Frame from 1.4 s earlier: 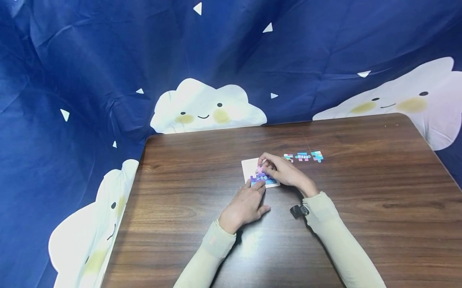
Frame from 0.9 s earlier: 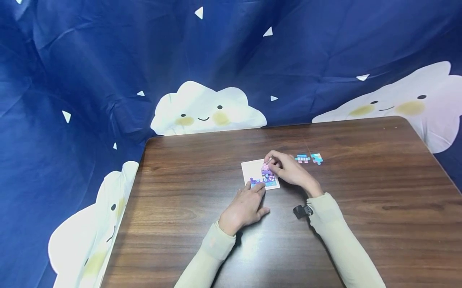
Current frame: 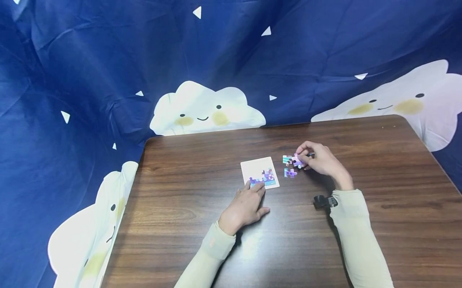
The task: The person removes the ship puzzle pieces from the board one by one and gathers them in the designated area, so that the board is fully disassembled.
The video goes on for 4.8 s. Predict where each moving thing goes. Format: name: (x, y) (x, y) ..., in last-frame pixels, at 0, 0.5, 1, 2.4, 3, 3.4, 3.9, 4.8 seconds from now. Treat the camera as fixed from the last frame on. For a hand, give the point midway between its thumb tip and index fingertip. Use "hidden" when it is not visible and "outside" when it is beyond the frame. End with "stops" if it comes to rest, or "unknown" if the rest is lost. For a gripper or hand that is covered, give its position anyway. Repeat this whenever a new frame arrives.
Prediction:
pink cross-shaped puzzle piece: (297, 161) (305, 170) (307, 172) hidden (307, 170) stops
right hand: (304, 156) (310, 166) (313, 169) (277, 164) (276, 167) stops

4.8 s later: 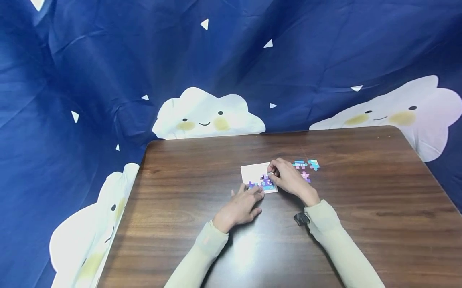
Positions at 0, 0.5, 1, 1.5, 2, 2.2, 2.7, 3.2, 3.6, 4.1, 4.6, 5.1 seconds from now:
purple edge puzzle piece: (267, 178) (266, 178) (273, 176) (302, 174) (318, 178) stops
right hand: (274, 174) (274, 175) (282, 172) (310, 171) (326, 174) (327, 174) (324, 173) (322, 172) (312, 168) (284, 172) (267, 177) (263, 179)

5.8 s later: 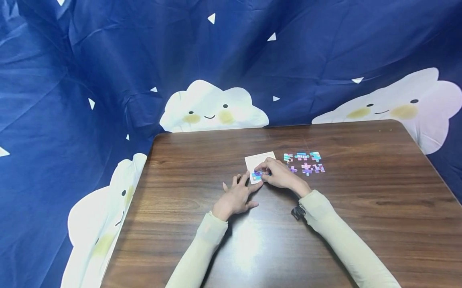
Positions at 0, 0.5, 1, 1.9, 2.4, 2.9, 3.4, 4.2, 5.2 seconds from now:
blue and turquoise corner puzzle piece: (257, 175) (257, 174) (257, 174) (270, 176) (283, 182) (291, 184) stops
right hand: (264, 173) (264, 174) (261, 172) (275, 171) (289, 177) (297, 180) (296, 181) (293, 175) (274, 166)

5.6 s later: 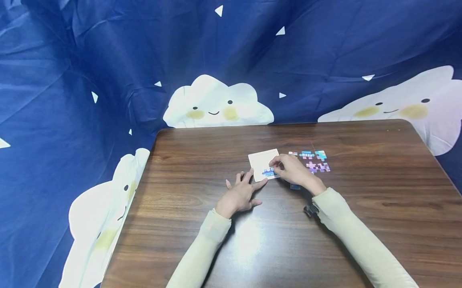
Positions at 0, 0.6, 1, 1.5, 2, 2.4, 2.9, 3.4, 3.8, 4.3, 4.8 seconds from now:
blue edge puzzle piece with ship hull: (269, 172) (269, 172) (269, 173) (269, 173) (271, 173) (277, 171) (282, 170) (294, 170) (307, 175) (312, 182) (311, 182)
right hand: (277, 167) (278, 169) (278, 169) (278, 170) (278, 172) (284, 169) (291, 168) (302, 168) (314, 172) (320, 179) (319, 181)

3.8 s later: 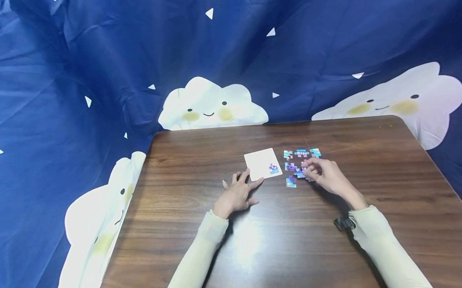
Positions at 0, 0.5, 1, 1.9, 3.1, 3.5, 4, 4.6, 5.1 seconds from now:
right hand: (308, 170) (314, 177) (313, 179) (303, 163) (277, 165) stops

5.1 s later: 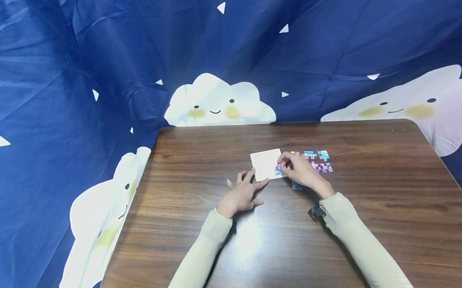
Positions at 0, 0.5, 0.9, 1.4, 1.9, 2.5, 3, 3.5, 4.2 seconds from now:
blue and purple corner puzzle piece: (279, 170) (279, 170) (281, 169) (292, 167) (304, 169) (320, 176) (331, 181) stops
right hand: (285, 165) (285, 166) (286, 165) (297, 164) (310, 165) (325, 170) (336, 175) stops

